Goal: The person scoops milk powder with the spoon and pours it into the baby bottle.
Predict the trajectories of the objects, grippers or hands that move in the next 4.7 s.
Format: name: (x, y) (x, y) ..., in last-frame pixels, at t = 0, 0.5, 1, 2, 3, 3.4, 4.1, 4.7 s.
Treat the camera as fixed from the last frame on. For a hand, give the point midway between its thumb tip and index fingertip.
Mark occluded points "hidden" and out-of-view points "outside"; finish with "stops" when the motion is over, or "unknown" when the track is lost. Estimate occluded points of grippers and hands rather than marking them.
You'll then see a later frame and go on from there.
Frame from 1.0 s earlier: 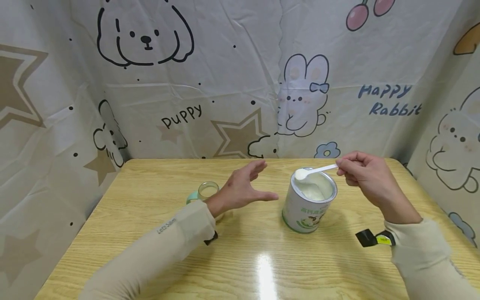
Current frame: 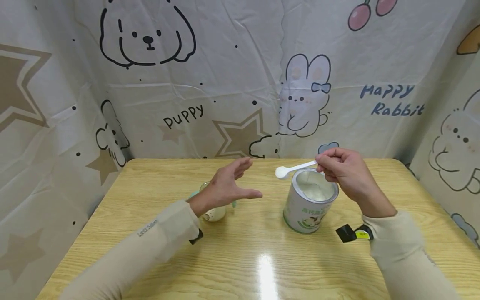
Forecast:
white plastic measuring spoon: (295, 168) (284, 168) (274, 169) (255, 169) (237, 170) (227, 173) (222, 182) (225, 181)
left hand: (256, 175) (249, 175) (242, 176) (226, 181) (219, 187) stops
right hand: (313, 160) (301, 160) (291, 160) (272, 160) (254, 160) (242, 164) (234, 178) (238, 174)

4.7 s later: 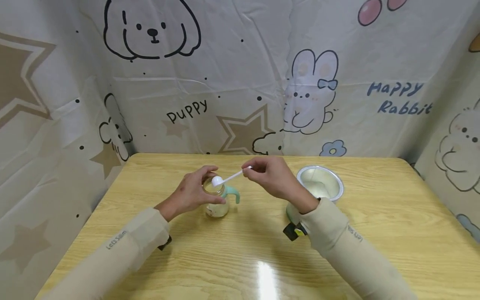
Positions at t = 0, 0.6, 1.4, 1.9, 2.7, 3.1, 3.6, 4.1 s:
white plastic measuring spoon: (229, 178) (248, 172) (278, 170) (294, 171) (315, 169) (331, 173) (327, 178) (328, 184)
left hand: (222, 183) (225, 179) (246, 176) (259, 178) (274, 180) (281, 179) (293, 181) (310, 182)
right hand: (242, 171) (262, 164) (294, 162) (310, 162) (331, 162) (341, 163) (331, 177) (326, 185)

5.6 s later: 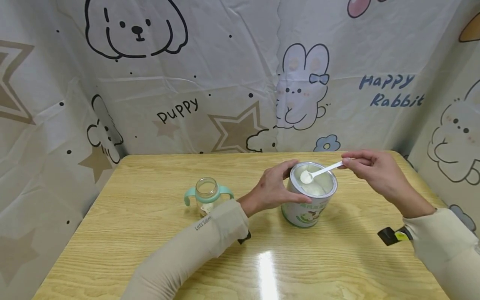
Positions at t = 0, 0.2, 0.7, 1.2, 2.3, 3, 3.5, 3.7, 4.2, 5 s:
white plastic measuring spoon: (320, 172) (325, 176) (327, 173) (326, 167) (308, 164) (297, 163) (287, 164) (284, 163) (270, 166) (252, 167)
left hand: (305, 181) (305, 181) (298, 178) (282, 174) (251, 170) (236, 170) (223, 171) (218, 172) (213, 180) (213, 186)
right hand: (339, 160) (344, 164) (346, 163) (347, 158) (330, 156) (319, 155) (309, 156) (305, 155) (291, 157) (273, 158)

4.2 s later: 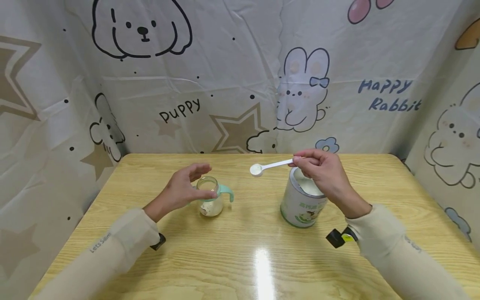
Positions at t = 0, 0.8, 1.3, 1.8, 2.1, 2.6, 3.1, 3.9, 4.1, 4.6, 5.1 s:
white plastic measuring spoon: (271, 166) (253, 167) (244, 168) (233, 166) (226, 170) (220, 181) (217, 182) (231, 173) (240, 169) (264, 165) (284, 164)
left hand: (214, 179) (214, 185) (214, 185) (214, 186) (214, 186) (213, 185) (214, 185) (215, 180) (220, 176) (237, 173) (252, 174)
right hand: (291, 157) (273, 158) (264, 158) (252, 158) (244, 162) (232, 179) (232, 184) (248, 173) (257, 170) (282, 165) (304, 165)

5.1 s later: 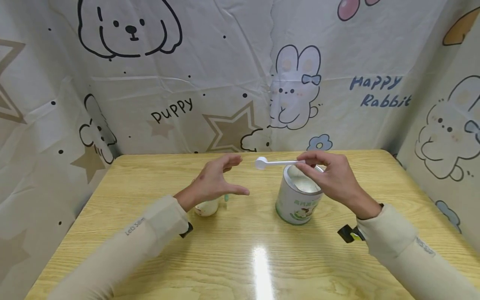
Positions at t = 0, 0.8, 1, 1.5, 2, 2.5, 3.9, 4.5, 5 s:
white plastic measuring spoon: (277, 163) (305, 163) (311, 164) (316, 176) (314, 183) (301, 179) (313, 177) (313, 177) (315, 171)
left hand: (245, 173) (269, 177) (276, 179) (292, 180) (296, 180) (296, 180) (297, 180) (295, 181) (281, 177)
right hand: (296, 163) (326, 164) (332, 164) (331, 172) (317, 178) (298, 175) (330, 167) (331, 166) (334, 161)

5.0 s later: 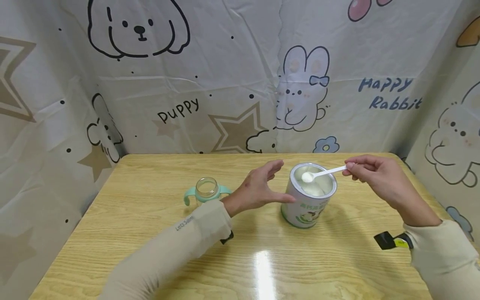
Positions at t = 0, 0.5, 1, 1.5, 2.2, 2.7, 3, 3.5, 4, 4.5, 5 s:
white plastic measuring spoon: (323, 173) (317, 168) (308, 165) (296, 165) (280, 162) (268, 160) (260, 159) (248, 162) (230, 169) (219, 177) (218, 183)
left hand: (287, 179) (273, 176) (262, 176) (252, 175) (237, 174) (222, 175) (216, 178) (213, 186) stops
right hand: (343, 164) (338, 158) (329, 157) (316, 155) (300, 154) (288, 151) (280, 151) (268, 154) (250, 160) (233, 173) (231, 183)

